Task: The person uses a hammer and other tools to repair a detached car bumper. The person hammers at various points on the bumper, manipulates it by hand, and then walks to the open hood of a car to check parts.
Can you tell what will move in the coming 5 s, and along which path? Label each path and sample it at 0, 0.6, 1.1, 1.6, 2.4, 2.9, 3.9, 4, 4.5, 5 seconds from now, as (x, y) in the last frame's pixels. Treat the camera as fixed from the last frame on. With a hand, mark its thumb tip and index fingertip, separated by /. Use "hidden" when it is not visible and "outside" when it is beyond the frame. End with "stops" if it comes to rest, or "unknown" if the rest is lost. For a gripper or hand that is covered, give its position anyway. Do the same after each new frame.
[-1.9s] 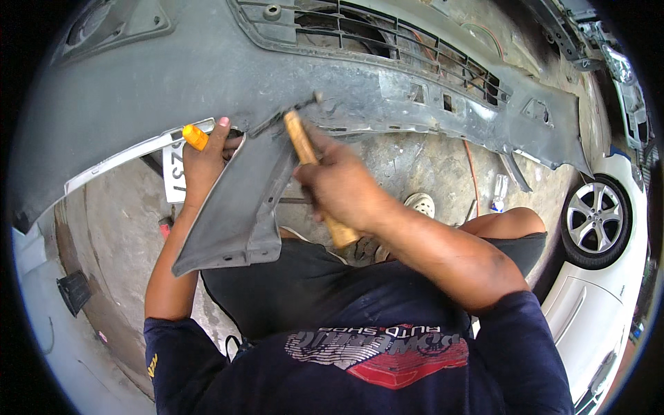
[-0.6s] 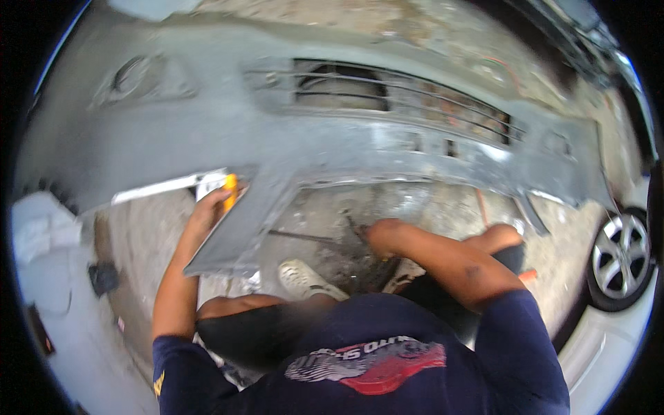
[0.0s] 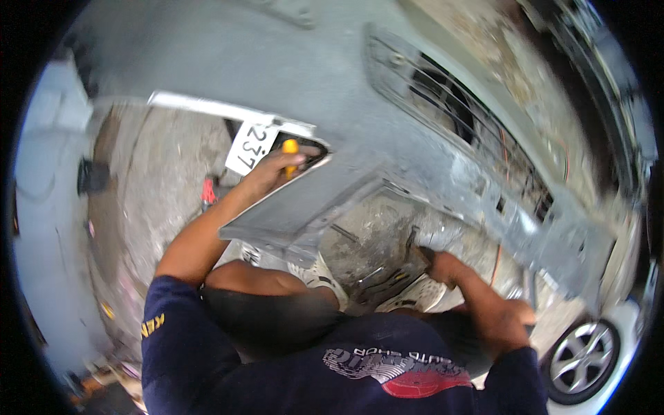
white car bumper: (379, 135) (374, 128) (377, 130) (281, 150) (271, 154) (266, 166) (250, 136) (249, 137) (254, 144) (260, 146)
wooden-handled pick hammer: (425, 254) (439, 277) (450, 260) (335, 128) (317, 144) (256, 131) (281, 134) (295, 151) (306, 159) (307, 161)
orange-handled screwdriver: (289, 159) (336, 143) (343, 162) (270, 193) (273, 223) (267, 250) (256, 251) stops
left hand: (306, 159)/(316, 157) (350, 154)/(356, 155) (353, 157)/(368, 165) (257, 229)/(290, 180) (265, 259)/(278, 217) (264, 254)/(268, 220) (254, 244)/(261, 229) (254, 245)/(260, 232) (255, 243)/(259, 230) (258, 238)/(265, 227)
right hand: (429, 272)/(427, 258) (431, 287)/(433, 262) (436, 279)/(438, 258) (387, 138)/(320, 121) (359, 148)/(301, 133) (285, 152)/(254, 129) (306, 154)/(281, 128) (313, 159)/(290, 134) (323, 164)/(309, 142) (334, 163)/(307, 150)

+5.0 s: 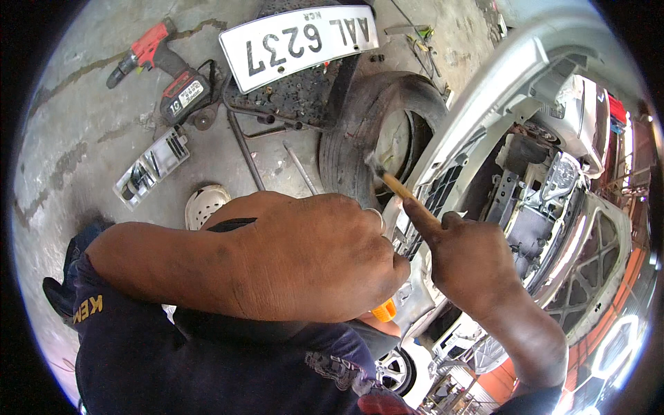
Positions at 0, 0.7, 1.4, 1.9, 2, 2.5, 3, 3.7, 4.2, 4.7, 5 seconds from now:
white car bumper: (436, 182) (447, 181) (447, 237) (468, 280) (479, 296) (481, 325) (454, 271) (455, 170) (446, 169) (462, 171) (472, 259)
wooden-handled pick hammer: (403, 193) (409, 190) (384, 288) (400, 291) (411, 297) (467, 295) (493, 262) (500, 256) (503, 260) (502, 261) (501, 266)
orange-handled screwdriver: (384, 310) (383, 307) (465, 284) (575, 353) hidden hidden hidden (572, 40) (595, 81) (623, 132) hidden
left hand: (363, 280)/(367, 263) (357, 284)/(368, 265) (447, 313)/(451, 275) (561, 337)/(560, 315) (611, 338)/(616, 295) unknown
right hand: (449, 246)/(420, 194) (447, 242)/(426, 210) (367, 281)/(373, 278) (393, 281)/(392, 278) (405, 289)/(403, 286) (452, 304)/(461, 297) (470, 283)/(485, 270) (481, 271)/(491, 261) (489, 271)/(489, 265) (482, 276)/(488, 262) (475, 282)/(482, 272)

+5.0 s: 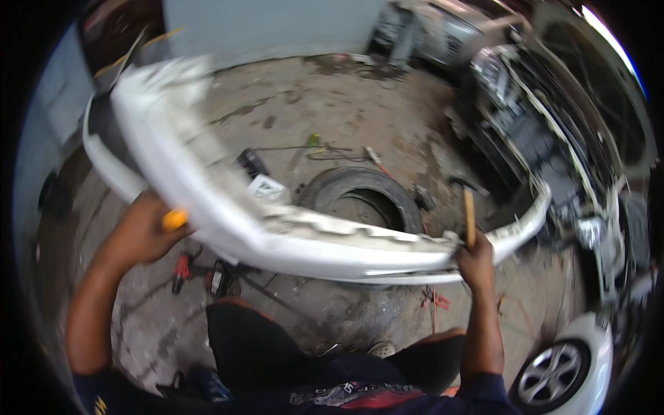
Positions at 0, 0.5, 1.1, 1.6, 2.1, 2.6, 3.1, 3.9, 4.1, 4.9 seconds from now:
white car bumper: (322, 254) (381, 319) (334, 234) (347, 211) (373, 209) (387, 257) (371, 266) (364, 265) (365, 259) (364, 243)
wooden-handled pick hammer: (469, 216) (444, 243) (344, 66) (372, 120) (405, 196) (415, 206) (379, 183) (387, 196) (406, 216) (406, 307)
orange-handled screwdriver: (173, 220) (111, 261) (73, 305) (260, 234) (367, 180) (377, 208) (356, 200) (352, 203) (348, 202) (332, 205)
left hand: (190, 229)/(196, 205) (133, 274)/(128, 256) (93, 301)/(85, 289) (298, 244)/(278, 238) (396, 193)/(375, 180) (399, 247)/(377, 202) (386, 227)/(367, 210) (374, 240)/(352, 217) (378, 242)/(353, 216) (351, 234)/(345, 225)
right hand: (462, 250)/(461, 237) (474, 285)/(478, 277) (423, 134)/(414, 121) (409, 147)/(402, 134) (403, 223)/(408, 203) (437, 226)/(435, 210) (397, 205)/(415, 194) (398, 213)/(411, 191) (414, 231)/(418, 224) (380, 289)/(384, 274)

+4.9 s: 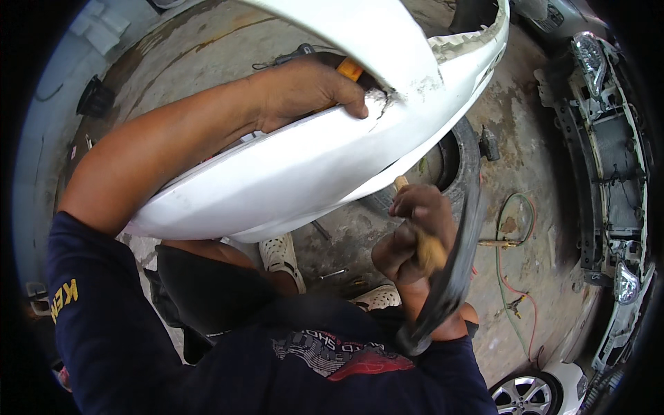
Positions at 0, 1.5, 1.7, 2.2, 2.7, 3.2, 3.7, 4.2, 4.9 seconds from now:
white car bumper: (384, 130) (378, 131) (406, 128) (434, 108) (424, 97) (389, 89) (399, 100) (413, 105) (312, 178)
wooden-handled pick hammer: (427, 249) (470, 142) (484, 180) (432, 221) (435, 268) (430, 255) (424, 241) stops
orange-handled screwdriver: (349, 71) (340, 74) (352, 72) (313, 62) (295, 67) (280, 71) (267, 75) (288, 93) (246, 153)
red-handled pliers: (470, 266) (470, 266) (470, 266) (470, 266) (470, 266) (467, 260) (459, 271) (501, 292) (352, 148)
left hand: (365, 108)/(366, 104) (361, 119)/(361, 88) (362, 116)/(358, 83) (340, 97)/(335, 67) (317, 70)/(310, 58) (283, 69)/(281, 69) (285, 77)/(281, 74) (299, 121)/(304, 99) (254, 184)/(268, 144)
right hand: (386, 197)/(398, 177) (432, 119)/(440, 95) (454, 163)/(459, 144) (432, 235)/(427, 224) (396, 265)/(394, 260) (462, 276)/(467, 270) (454, 273)/(461, 273) (499, 286)/(500, 289) (329, 174)/(357, 141)

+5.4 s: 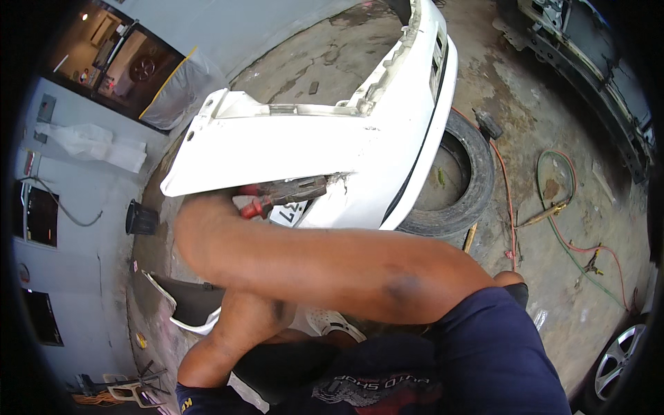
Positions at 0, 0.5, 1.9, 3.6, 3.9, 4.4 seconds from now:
white car bumper: (389, 135) (381, 133) (381, 141) (379, 141) (347, 205) (371, 182)
orange-handled screwdriver: hidden hidden (289, 282) (284, 266) (267, 214) (291, 177)
red-handled pliers: (278, 196) (268, 201) (294, 190) (206, 236) (215, 350) (380, 164)
left hand: (286, 291)/(287, 264) (289, 289)/(294, 265) (283, 288)/(294, 266) (284, 270)/(294, 247) (286, 232)/(289, 202) (306, 199)/(311, 171)
right hand: (215, 250)/(211, 235) (203, 249)/(201, 242) (253, 232)/(250, 218) (171, 308)/(165, 296) (358, 130)/(323, 87) (356, 164)/(366, 109)

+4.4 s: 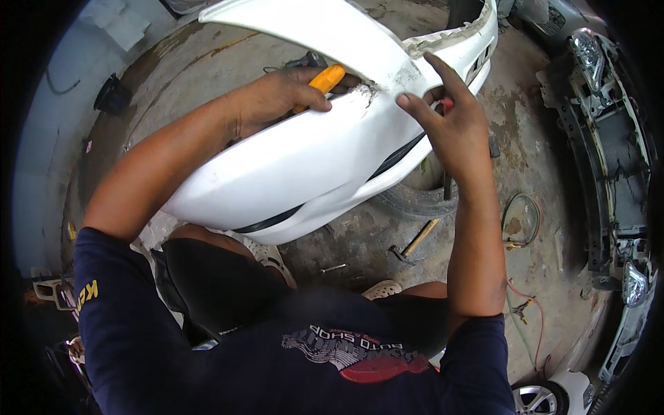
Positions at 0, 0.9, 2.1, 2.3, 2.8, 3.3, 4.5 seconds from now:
white car bumper: (368, 135) (355, 145) (388, 89) (372, 84) (355, 75) (355, 69) (355, 69)
orange-handled screwdriver: (324, 82) (330, 78) hidden hidden hidden (156, 58) (307, 259)
red-handled pliers: (444, 109) (399, 96) (470, 267) (472, 275) (424, 274) (407, 300) hidden
brass gas torch with hoses: (513, 245) (513, 245) (513, 245) (513, 245) (513, 245) (513, 245) (493, 281)
left hand: (333, 108)/(341, 88) (350, 102)/(374, 84) (321, 77)/(324, 77) (309, 68)/(308, 69) (283, 59)/(287, 64) (165, 73)/(164, 68) (306, 284)/(305, 264)
right hand: (402, 101)/(431, 64) (371, 82)/(412, 57) (477, 216)/(490, 205) (457, 266)/(464, 261) (422, 275)/(425, 274) (459, 268)/(462, 268) (466, 292)/(473, 290)

